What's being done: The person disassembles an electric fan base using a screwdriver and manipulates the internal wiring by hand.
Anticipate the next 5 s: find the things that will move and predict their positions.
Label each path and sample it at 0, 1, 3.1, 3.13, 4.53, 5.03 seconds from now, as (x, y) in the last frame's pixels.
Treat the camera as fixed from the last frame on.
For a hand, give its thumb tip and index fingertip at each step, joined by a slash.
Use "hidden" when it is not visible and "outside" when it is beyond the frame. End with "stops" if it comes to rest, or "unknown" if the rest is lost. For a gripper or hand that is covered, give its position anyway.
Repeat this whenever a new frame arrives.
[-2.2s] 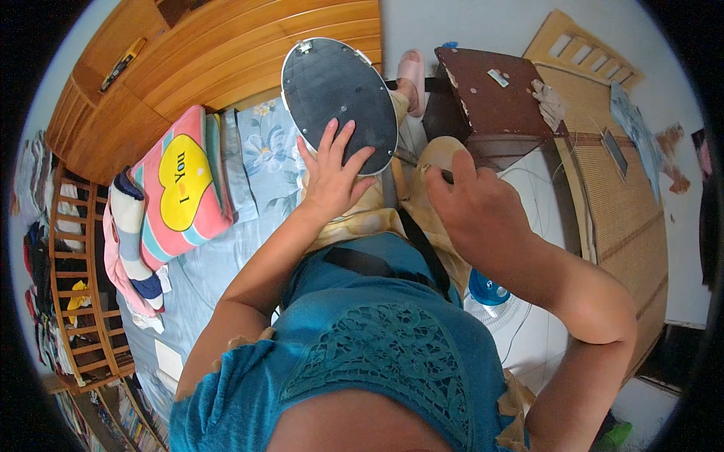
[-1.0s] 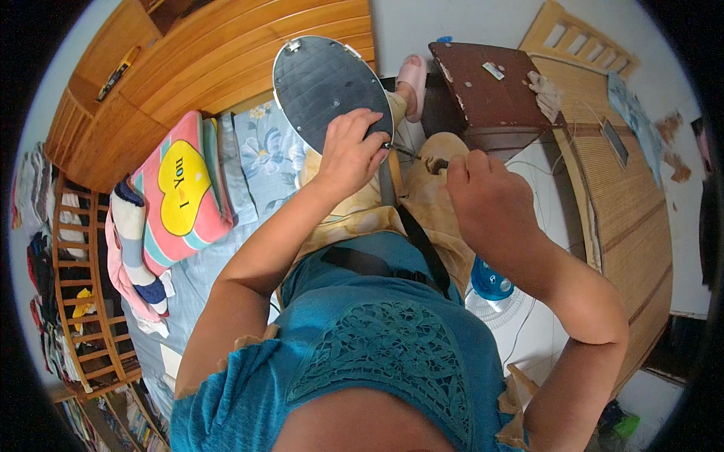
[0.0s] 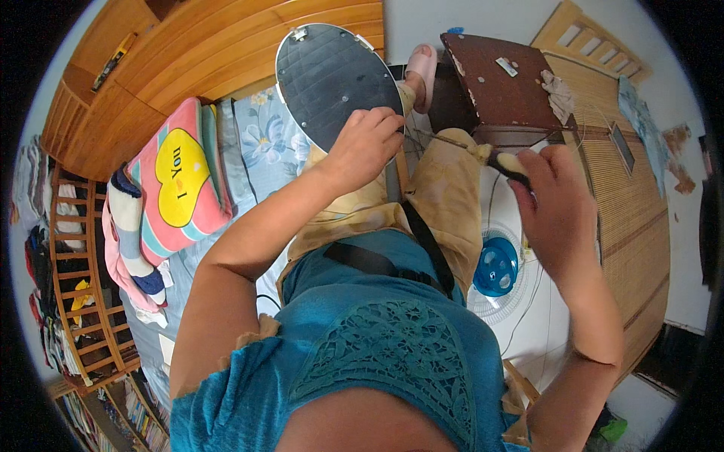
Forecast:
yellow and black screwdriver: (485, 155) (456, 155) (437, 195) (436, 195) (432, 185) (431, 184)
left hand: (395, 150)/(399, 141) (297, 177)/(295, 176) (336, 110)/(332, 94) (337, 110)/(332, 94) (342, 112)/(337, 96) (349, 124)/(333, 102)
right hand: (526, 183)/(528, 159) (486, 182)/(494, 167) (465, 213)/(466, 221) (466, 213)/(467, 217) (457, 207)/(463, 196) (463, 207)/(470, 190)

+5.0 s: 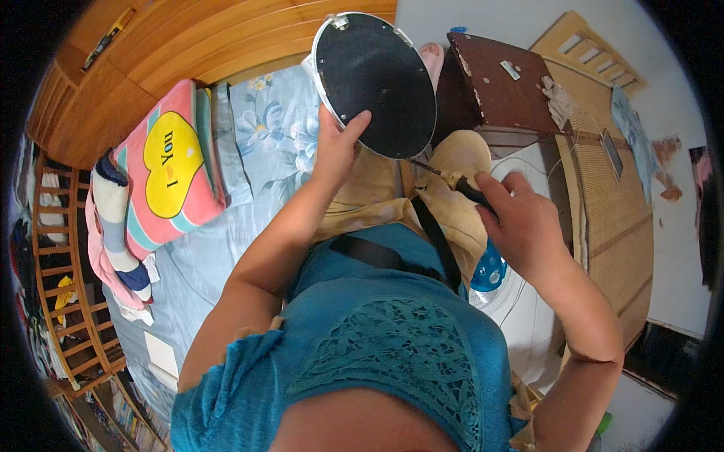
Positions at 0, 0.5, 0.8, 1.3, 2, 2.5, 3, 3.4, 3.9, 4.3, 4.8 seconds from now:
white oval fan base housing: (372, 85) (375, 86) (377, 87) (381, 87) (383, 89) (386, 88) (389, 88) stops
black oval cover plate: (376, 85) (379, 88) (380, 87) (383, 87) (384, 88) (387, 87) (390, 87) stops
yellow and black screwdriver: (455, 181) (454, 185) (453, 185) (459, 185) (458, 187) (465, 190) (464, 185) stops
left hand: (369, 114)/(351, 90) (368, 126)/(349, 97) (371, 124)/(351, 95) (369, 124)/(353, 102) (395, 164)/(405, 152) (399, 161)/(408, 151) (402, 159)/(409, 151) (401, 159)/(409, 155) (402, 164)/(416, 156) (400, 163)/(412, 146) (401, 160)/(408, 151)
right hand: (485, 205)/(492, 189) (484, 213)/(488, 203) (484, 213)/(484, 201) (485, 211)/(486, 187) (475, 219)/(485, 186) (483, 213)/(503, 168) (483, 206)/(501, 171) (487, 200)/(511, 165) (475, 214)/(499, 178) (476, 211)/(495, 180) (484, 213)/(498, 181)

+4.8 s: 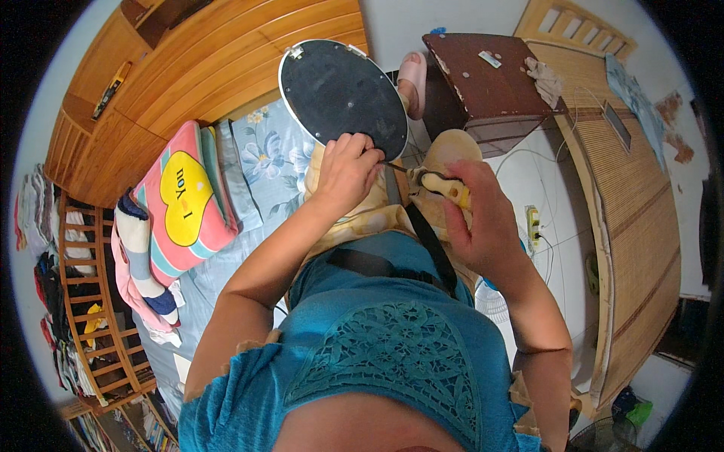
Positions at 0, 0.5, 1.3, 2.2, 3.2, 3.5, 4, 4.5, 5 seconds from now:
yellow and black screwdriver: (423, 177) (469, 172) (446, 174) (368, 154) (365, 158) (367, 158) (362, 157) (362, 149) (355, 146)
left hand: (377, 168)/(381, 158) (375, 164)/(379, 158) (281, 174)/(281, 172) (303, 126)/(296, 104) (319, 131)/(306, 105) (319, 131)/(307, 107) (322, 129)/(310, 105) (323, 138)/(303, 106) (326, 143)/(324, 130)
right hand: (448, 203)/(450, 167) (510, 204)/(515, 174) (500, 197)/(501, 171) (408, 182)/(404, 161) (396, 188)/(404, 162) (398, 194)/(414, 169) (397, 199)/(385, 166) (400, 177)/(398, 124) (397, 169)/(398, 116)

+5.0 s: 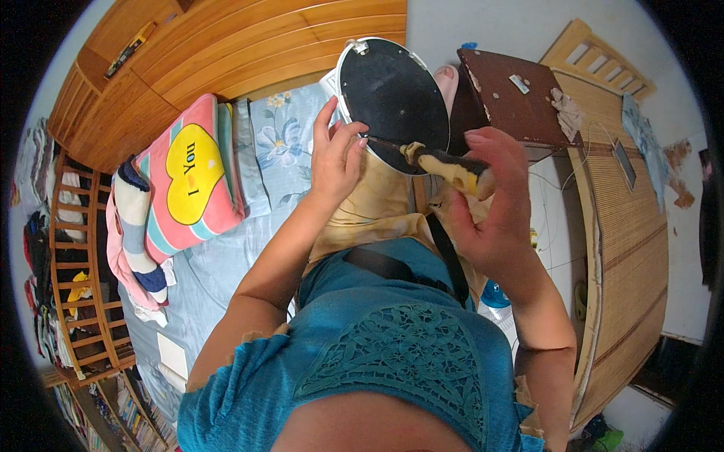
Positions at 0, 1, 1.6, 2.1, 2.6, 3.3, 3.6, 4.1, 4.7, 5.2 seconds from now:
white oval fan base housing: (391, 106) (393, 108) (394, 107) (395, 106) (395, 106) (397, 105) (394, 101) (385, 97) (375, 100) (375, 100)
black oval cover plate: (394, 105) (396, 107) (398, 106) (398, 107) (398, 107) (401, 105) (398, 101) (399, 94) (411, 100) (381, 106)
yellow and black screwdriver: (421, 157) (420, 161) (426, 164) (492, 149) (530, 178) hidden hidden hidden hidden hidden
left hand: (363, 141)/(365, 129) (368, 141)/(366, 128) (370, 142)/(370, 132) (345, 131)/(341, 126) (310, 195)/(308, 194) (342, 81)/(349, 67) (336, 83)/(339, 69) (344, 86)/(336, 68) (340, 114)/(313, 89) (347, 122)/(341, 111)
right hand: (454, 186)/(472, 138) (441, 201)/(450, 166) (456, 194)/(456, 166) (547, 190)/(548, 164) (577, 153)/(577, 147) (401, 56)/(379, 46) (390, 59)/(370, 48) (371, 61)/(380, 46) (405, 65)/(412, 53) (438, 76)/(438, 66)

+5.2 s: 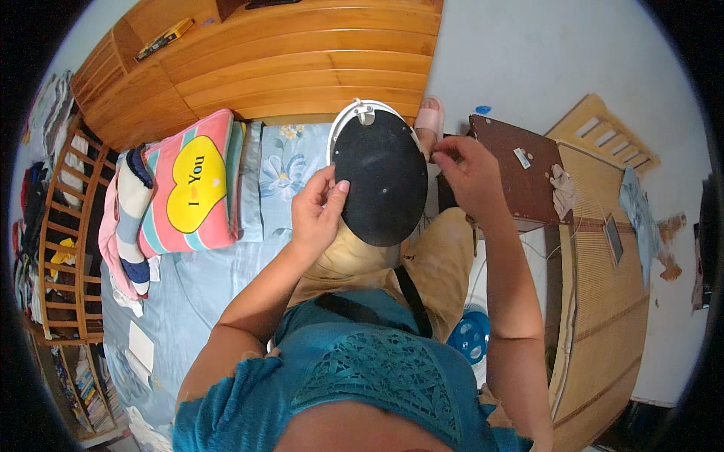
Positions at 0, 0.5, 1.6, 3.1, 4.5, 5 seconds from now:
white oval fan base housing: (377, 165) (377, 165) (377, 165) (377, 165) (357, 179) (354, 181)
black oval cover plate: (380, 177) (366, 176) (312, 257) (258, 143) (525, 196) (521, 193)
yellow and black screwdriver: hidden (443, 264) (443, 264) hidden (508, 245) (508, 238)
left hand: (346, 185)/(343, 172) (323, 173)/(322, 169) (232, 222)/(270, 214) (235, 185)/(227, 162) (310, 152)/(323, 143) (317, 149)/(327, 143)
right hand: (439, 156)/(442, 144) (420, 190)/(425, 184) (359, 312)/(360, 306) (468, 216)/(466, 208) (536, 215)/(535, 218) (533, 210)/(531, 214)

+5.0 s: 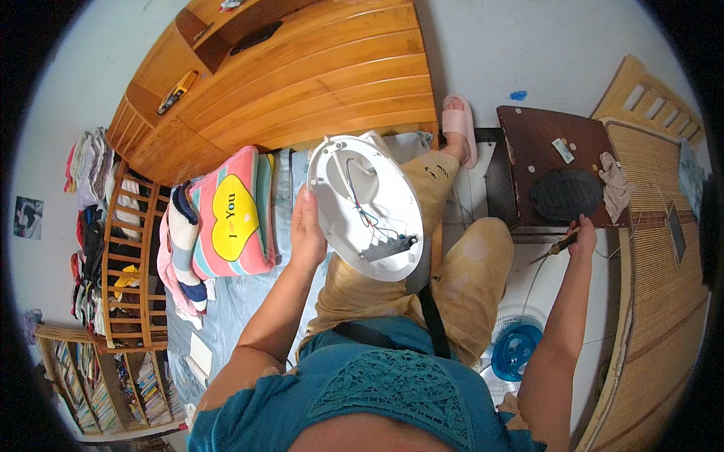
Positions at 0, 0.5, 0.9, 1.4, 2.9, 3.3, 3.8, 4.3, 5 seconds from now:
white oval fan base housing: (365, 208) (367, 184) (371, 147) (374, 120) (364, 137) (358, 157) (357, 161) (354, 164) (354, 168)
black oval cover plate: (567, 194) (567, 179) stops
yellow and black screwdriver: (555, 249) (565, 243) (584, 218) (566, 142) (496, 133) (502, 130) (485, 118) (477, 118) (423, 154)
left hand: (305, 193)/(321, 179) (299, 164)/(318, 156) (300, 126)/(321, 126) (305, 98)/(329, 100) (296, 115)/(315, 114) (286, 138)/(302, 133) (285, 135)/(302, 129) (286, 141)/(300, 133) (284, 145)/(299, 135)
right hand: (583, 213)/(581, 218) (585, 206)/(585, 205) (606, 181)/(607, 174) (630, 110)/(619, 105) (573, 103)/(556, 107) (567, 99)/(554, 105) (542, 73)/(533, 80) (534, 61)/(523, 70) (475, 89)/(468, 101)

